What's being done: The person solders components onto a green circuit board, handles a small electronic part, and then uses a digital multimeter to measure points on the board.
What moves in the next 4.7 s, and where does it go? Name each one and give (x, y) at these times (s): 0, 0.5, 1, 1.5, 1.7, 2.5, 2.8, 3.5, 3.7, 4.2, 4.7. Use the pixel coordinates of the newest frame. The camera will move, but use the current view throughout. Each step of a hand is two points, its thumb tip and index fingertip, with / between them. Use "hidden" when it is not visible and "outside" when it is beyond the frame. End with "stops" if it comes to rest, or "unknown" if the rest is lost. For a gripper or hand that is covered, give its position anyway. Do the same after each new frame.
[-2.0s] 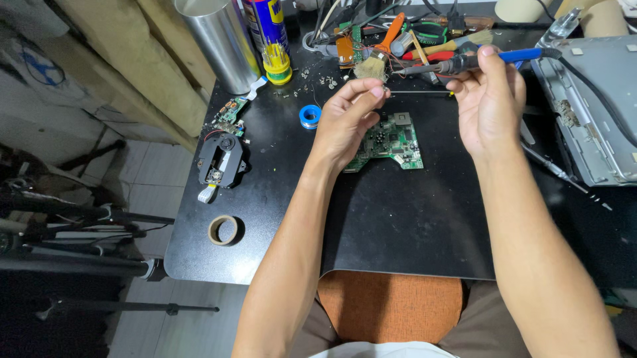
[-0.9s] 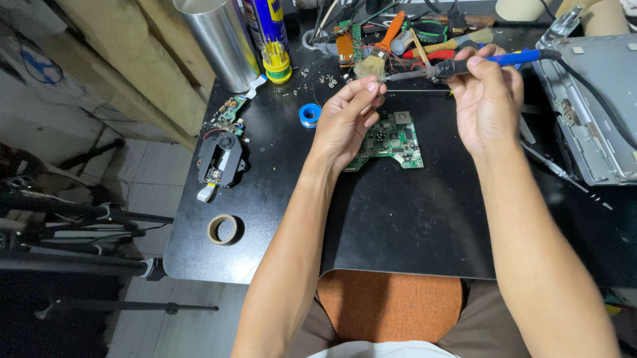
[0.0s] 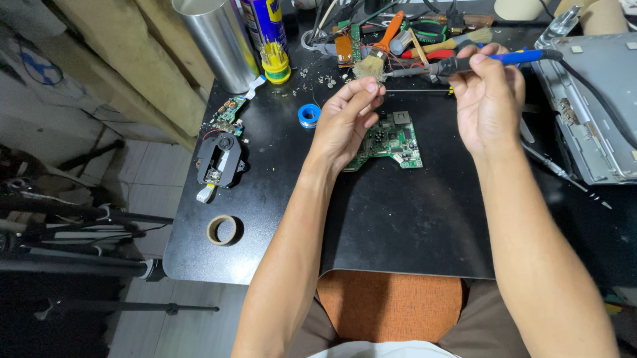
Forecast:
right hand: (477, 59)/(485, 52) (485, 58)/(491, 54) (489, 54)/(493, 52) (490, 52)/(490, 50) (488, 54)/(489, 52) (482, 63)/(485, 58) (483, 62)/(486, 58) (484, 61)/(486, 56) (483, 62)/(486, 58) (477, 65)/(482, 59) (472, 70)/(480, 60)

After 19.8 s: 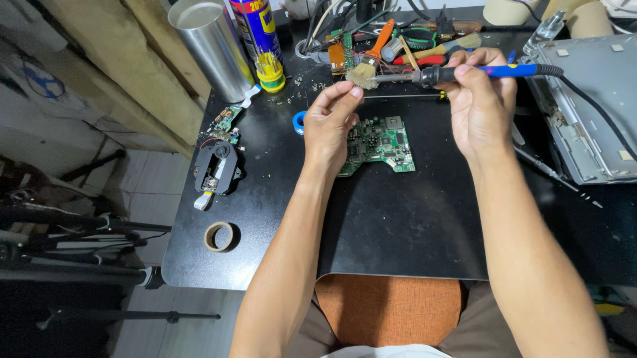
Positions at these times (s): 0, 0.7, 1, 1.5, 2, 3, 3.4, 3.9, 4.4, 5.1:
blue-handled soldering iron: (462, 74) (459, 75) (459, 75) (459, 68) (474, 60) (522, 60) (531, 59) (524, 62) (525, 63) (519, 62)
small electronic part: (359, 87) (361, 86) (362, 85) (361, 85) (361, 89) (348, 99) (347, 100) (351, 103) (359, 102) (377, 108)
left hand: (357, 94)/(352, 84) (356, 89)/(355, 82) (356, 90)/(355, 82) (355, 90)/(354, 85) (359, 93)/(355, 86) (351, 99)/(345, 91) (351, 100)/(345, 90) (355, 105)/(347, 94) (356, 103)/(358, 97) (371, 108)/(379, 100)
right hand: (462, 70)/(472, 62) (458, 73)/(470, 64) (458, 72)/(470, 63) (455, 69)/(470, 61) (482, 45)/(478, 50) (537, 37)/(526, 50) (540, 37)/(539, 43) (539, 40)/(527, 51) (539, 49)/(530, 57) (537, 48)/(530, 56)

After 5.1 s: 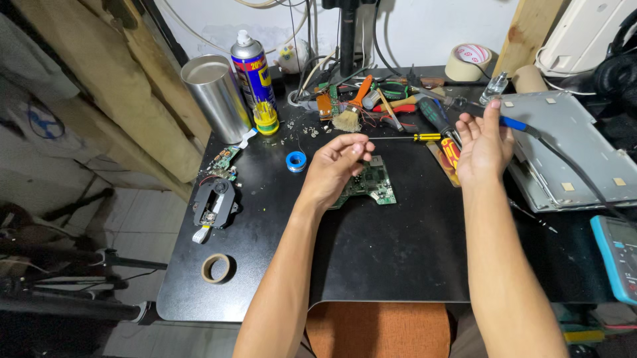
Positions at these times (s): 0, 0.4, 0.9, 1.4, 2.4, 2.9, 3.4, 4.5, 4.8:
blue-handled soldering iron: (482, 112) (484, 112) (490, 109) (575, 86) outside outside outside hidden hidden
small electronic part: (365, 145) (374, 150) (376, 149) (429, 139) outside outside outside outside (573, 24)
left hand: (360, 146)/(367, 139) (368, 153)/(367, 145) (369, 152)/(372, 147) (416, 138)/(421, 145) outside outside outside outside (560, 30)/(560, 10)
right hand: (495, 103)/(490, 109) (496, 101)/(491, 107) (504, 101)/(499, 104) (607, 76)/(594, 80) outside outside outside outside (584, 31)/(586, 23)

